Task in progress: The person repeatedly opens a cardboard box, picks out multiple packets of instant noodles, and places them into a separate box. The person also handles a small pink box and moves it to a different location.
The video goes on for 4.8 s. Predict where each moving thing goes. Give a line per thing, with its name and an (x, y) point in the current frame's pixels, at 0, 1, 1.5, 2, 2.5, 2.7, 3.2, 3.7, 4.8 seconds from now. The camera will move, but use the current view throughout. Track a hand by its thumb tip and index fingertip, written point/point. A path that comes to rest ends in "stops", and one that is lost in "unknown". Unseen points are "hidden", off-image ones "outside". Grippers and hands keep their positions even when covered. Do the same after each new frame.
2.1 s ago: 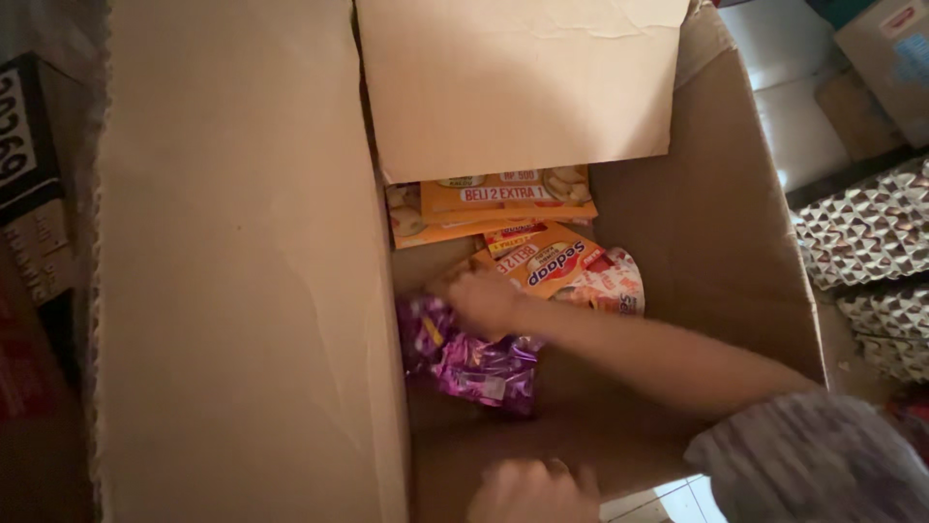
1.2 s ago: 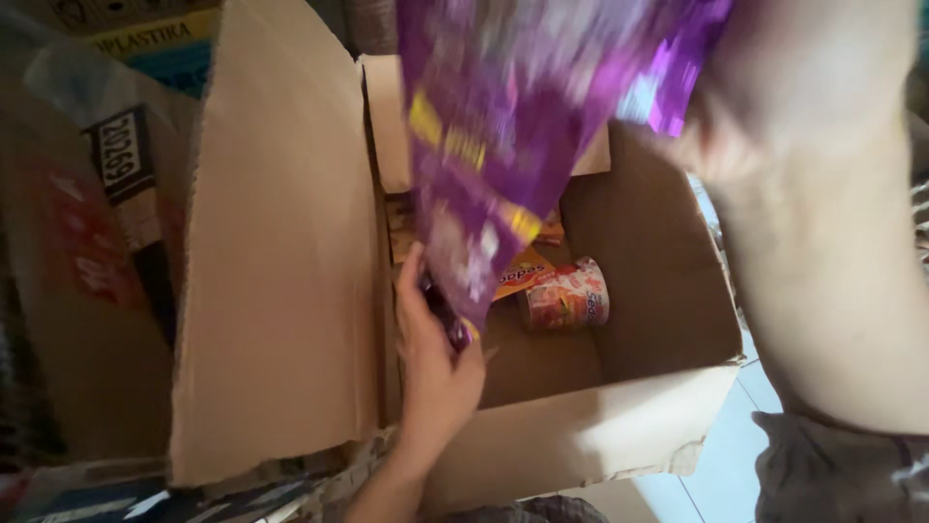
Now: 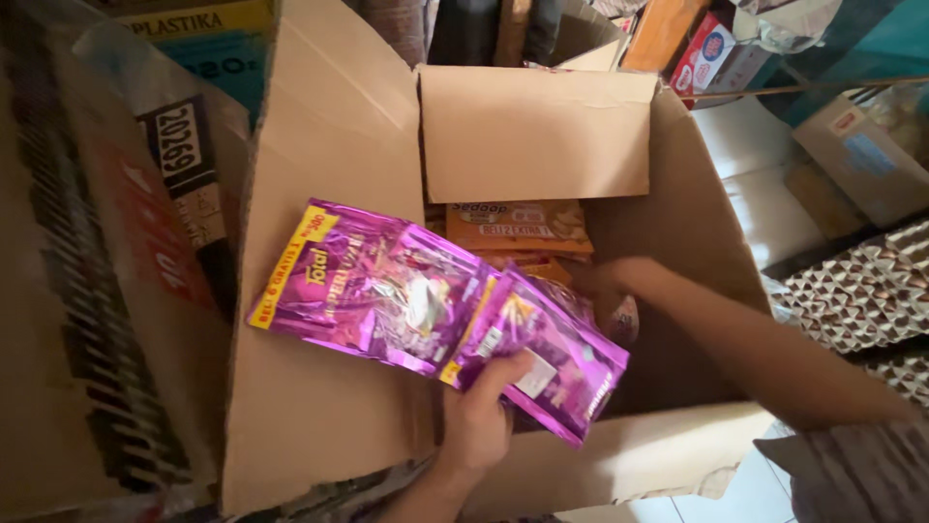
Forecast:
purple sachet strip: (443, 315) (548, 351) (491, 457) outside outside outside outside hidden hidden
red and white instant noodle cup: (607, 308) (636, 290) (711, 285) (517, 421) outside outside outside hidden hidden
left hand: (516, 360)/(514, 343) (581, 419)/(591, 386) (549, 510)/(548, 466) outside outside outside outside unknown
right hand: (601, 330)/(575, 283) (639, 312)/(614, 204) (789, 322)/(689, 244) (616, 413)/(514, 329) outside outside outside outside unknown

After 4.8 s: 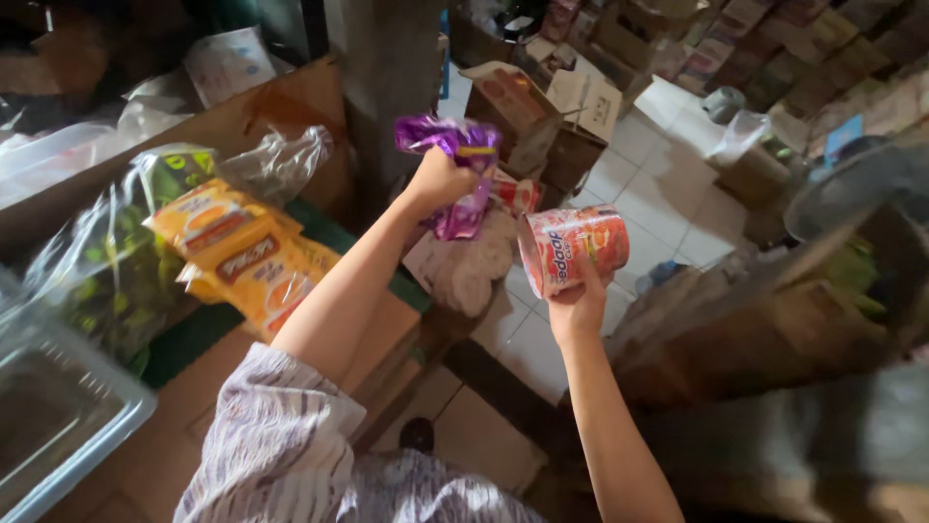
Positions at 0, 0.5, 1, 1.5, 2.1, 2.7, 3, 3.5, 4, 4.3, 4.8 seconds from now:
purple sachet strip: (456, 167) (437, 221) (434, 211) (428, 224) (443, 208) (443, 208) (443, 208) hidden hidden hidden hidden
red and white instant noodle cup: (575, 248) (560, 198) (477, 160) (425, 170) (454, 145) (454, 145) hidden hidden hidden hidden hidden
left hand: (483, 170)/(491, 160) (442, 219)/(432, 211) (438, 226)/(426, 194) (438, 262)/(416, 233) (417, 223)/(401, 203) (256, 432)/(237, 419) outside outside outside outside unknown
right hand: (583, 258)/(602, 239) (569, 199)/(581, 187) (468, 176)/(492, 120) (424, 189)/(416, 152) (395, 196)/(388, 181) (254, 417)/(227, 420) outside outside outside outside unknown

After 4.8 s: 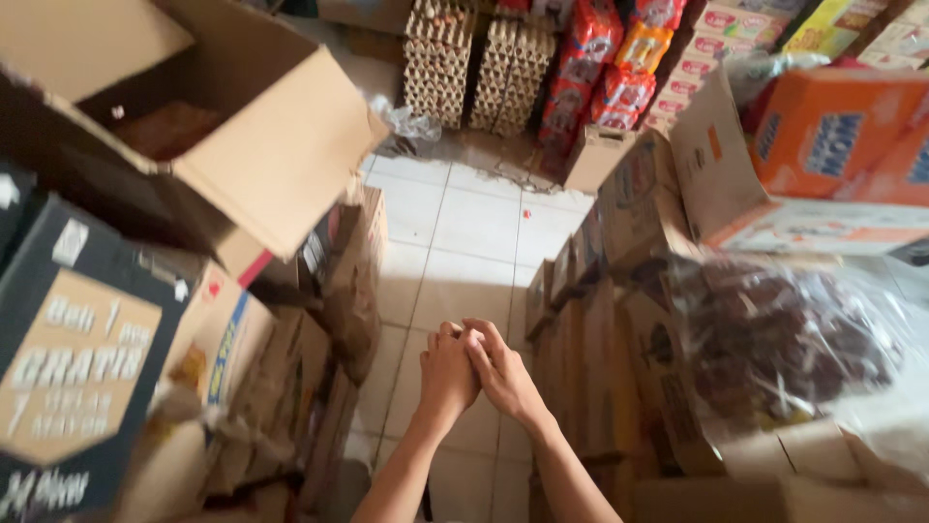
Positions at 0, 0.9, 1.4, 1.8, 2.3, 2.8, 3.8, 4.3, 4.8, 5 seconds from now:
left hand: (480, 353)/(478, 338) (482, 222)/(486, 202) (505, 175)/(507, 155) (517, 137)/(522, 127) (529, 125)/(533, 122) (577, 128)/(578, 128) (719, 144)/(729, 148) (755, 152)/(763, 160) (818, 197)/(826, 205) (839, 221)/(849, 229)
right hand: (470, 340)/(464, 320) (487, 190)/(481, 185) (508, 144)/(502, 142) (519, 112)/(517, 112) (530, 100)/(529, 105) (588, 90)/(582, 99) (727, 149)/(732, 163) (750, 165)/(753, 177) (810, 216)/(812, 228) (829, 239)/(829, 252)

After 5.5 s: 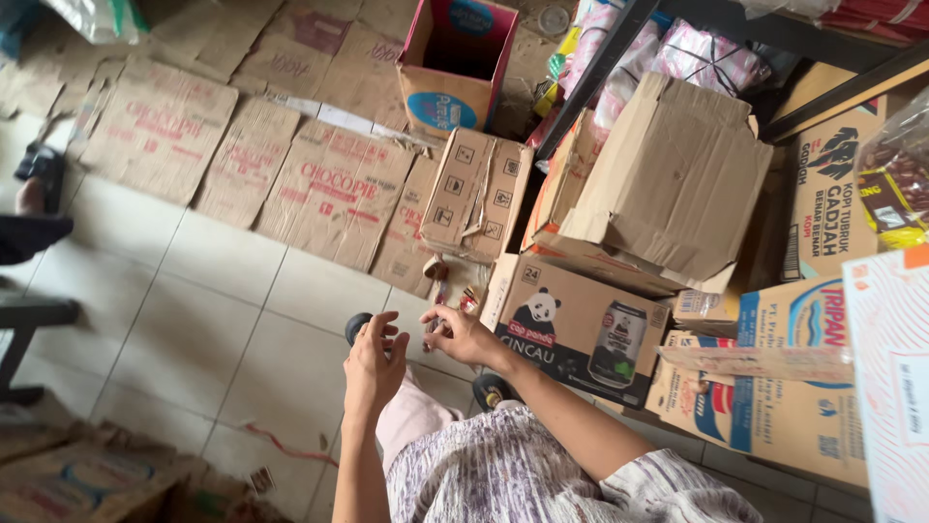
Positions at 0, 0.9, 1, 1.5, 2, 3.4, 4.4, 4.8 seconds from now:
small pink Pure Life cardboard box: (456, 62) (456, 62) (456, 62) (456, 62) (456, 92) (398, 77) (427, 174) (425, 288)
left hand: (403, 336)/(393, 316) (344, 172)/(346, 160) (352, 157)/(354, 145) (398, 102)/(396, 97) (414, 103)/(397, 103) (353, 58)/(339, 72) (390, 109)/(397, 115) (422, 199)/(432, 204)
right hand: (423, 336)/(422, 322) (402, 181)/(407, 176) (411, 167)/(416, 162) (467, 96)/(479, 101) (491, 115)/(512, 125) (443, 110)/(449, 127) (403, 235)/(391, 257) (364, 353)/(338, 368)

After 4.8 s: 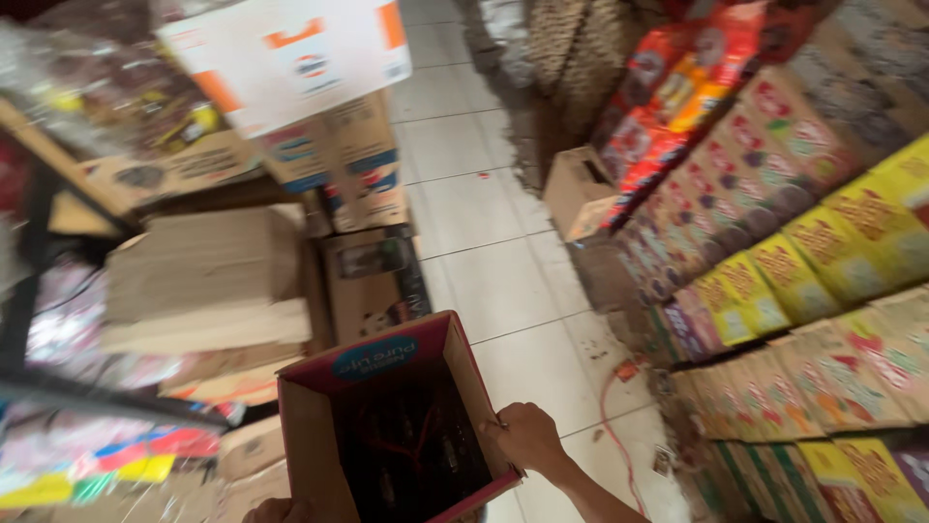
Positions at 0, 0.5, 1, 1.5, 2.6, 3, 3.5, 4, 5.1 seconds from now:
small pink Pure Life cardboard box: (399, 426) (515, 371) (544, 294) (534, 221) (541, 97) (535, 88) (538, 104) (555, 131) (572, 141)
left hand: (313, 502)/(313, 486) (419, 375)/(409, 388) (457, 297)/(446, 306) (447, 230)/(445, 239) (474, 123)/(469, 135) (470, 122)/(473, 130) (482, 142)/(486, 148) (516, 160)/(512, 169) (548, 177)/(539, 186)
right hand: (482, 426)/(508, 440) (594, 379)/(610, 399) (614, 321)/(624, 342) (600, 237)/(608, 256) (590, 105)/(598, 122) (583, 92)/(589, 107) (579, 106)/(582, 115) (590, 146)/(596, 155) (604, 170)/(616, 162)

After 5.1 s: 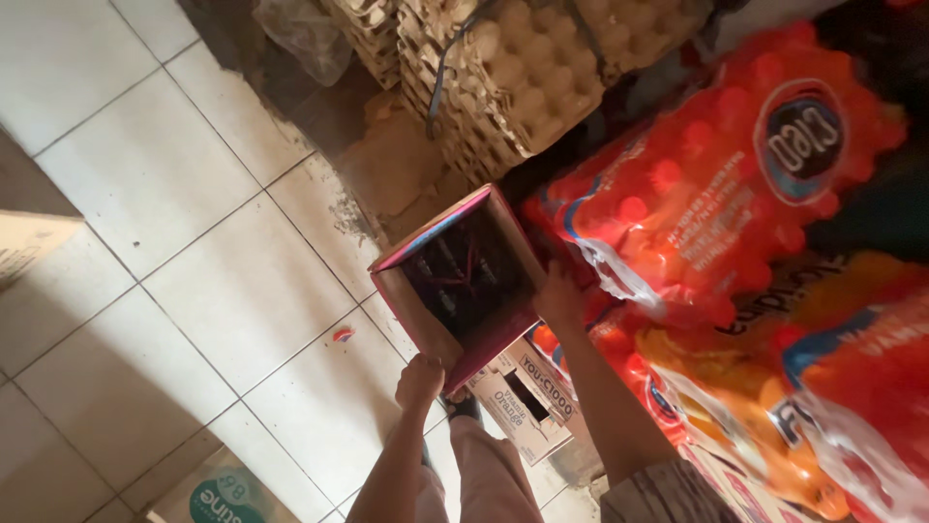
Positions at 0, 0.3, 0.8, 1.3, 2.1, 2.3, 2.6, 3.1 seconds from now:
left hand: (438, 353)/(430, 358) (440, 338)/(432, 341) (378, 381)/(382, 398) (374, 386)/(381, 407) (452, 514)/(455, 497) outside outside outside
right hand: (535, 289)/(552, 258) (519, 291)/(537, 269) (507, 334)/(501, 331) (487, 361)/(488, 360) outside/(461, 495) outside/(457, 520) outside outside

